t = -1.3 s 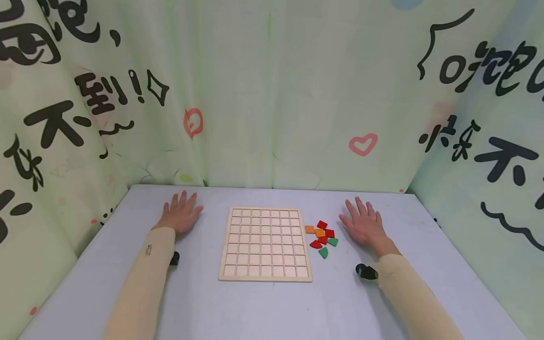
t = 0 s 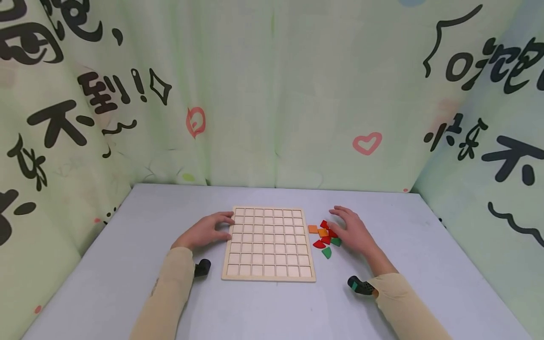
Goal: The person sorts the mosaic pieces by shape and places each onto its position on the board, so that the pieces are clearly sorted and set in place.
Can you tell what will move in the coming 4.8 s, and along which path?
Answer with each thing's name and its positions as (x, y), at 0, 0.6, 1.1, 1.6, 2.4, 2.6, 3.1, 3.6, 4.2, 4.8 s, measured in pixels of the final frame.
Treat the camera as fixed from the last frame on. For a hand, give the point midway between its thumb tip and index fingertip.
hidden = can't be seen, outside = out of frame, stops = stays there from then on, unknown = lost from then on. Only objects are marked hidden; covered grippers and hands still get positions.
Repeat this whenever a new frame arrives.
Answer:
red square tile: (324, 225) (324, 225) (325, 224) (326, 222) (325, 217) (325, 216) (312, 215) (295, 216) (271, 221) (261, 227)
right hand: (335, 217) (335, 222) (334, 222) (332, 221) (331, 217) (331, 215) (318, 213) (301, 214) (278, 220) (268, 226)

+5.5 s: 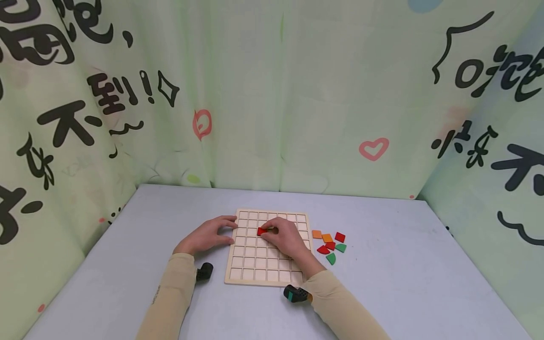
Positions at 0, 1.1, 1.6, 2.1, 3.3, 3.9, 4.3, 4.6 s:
right hand: (269, 230) (270, 228) (269, 228) (278, 222) (331, 222) (334, 232) stops

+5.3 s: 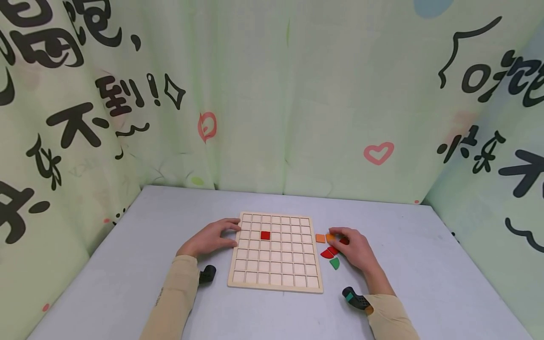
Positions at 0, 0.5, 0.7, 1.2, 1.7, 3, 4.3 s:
orange square tile: (330, 238) (332, 236) (333, 234) (336, 230) (331, 229) (295, 227) (277, 234)
right hand: (336, 234) (337, 233) (338, 231) (340, 228) (335, 226) (299, 223) (282, 231)

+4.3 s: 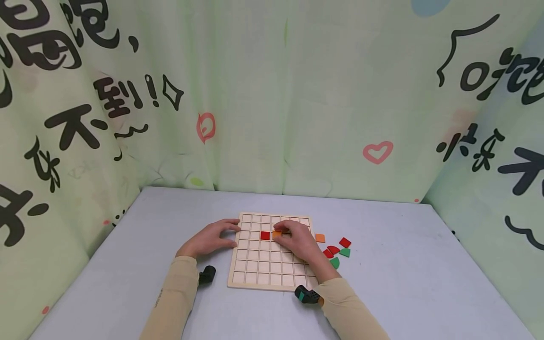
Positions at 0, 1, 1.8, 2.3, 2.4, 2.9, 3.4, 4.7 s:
right hand: (281, 231) (280, 232) (282, 229) (305, 217) (311, 217) (334, 221) (335, 229) (328, 236)

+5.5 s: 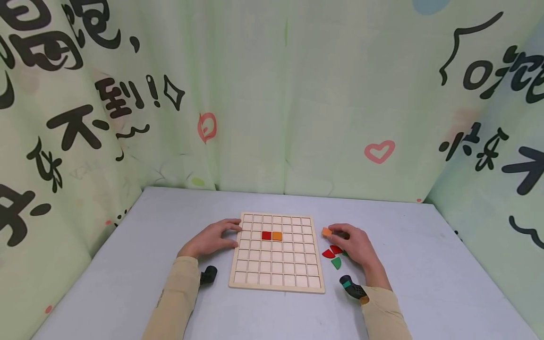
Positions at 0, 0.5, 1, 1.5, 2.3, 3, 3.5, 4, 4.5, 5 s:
light orange square tile: (326, 232) (327, 230) (323, 226) (311, 225) (296, 228) (290, 234) stops
right hand: (335, 231) (335, 228) (330, 225) (318, 224) (304, 227) (297, 233) stops

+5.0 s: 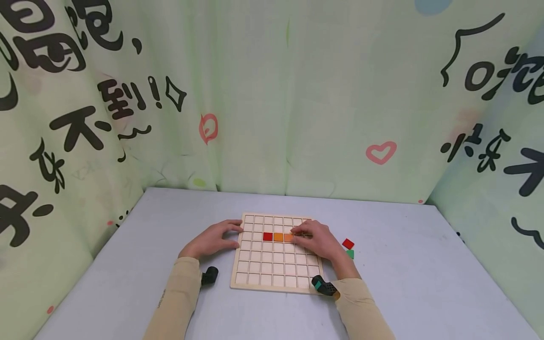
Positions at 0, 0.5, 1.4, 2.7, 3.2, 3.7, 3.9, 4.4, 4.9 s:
right hand: (298, 234) (309, 228) (349, 236) (352, 242) (352, 239) stops

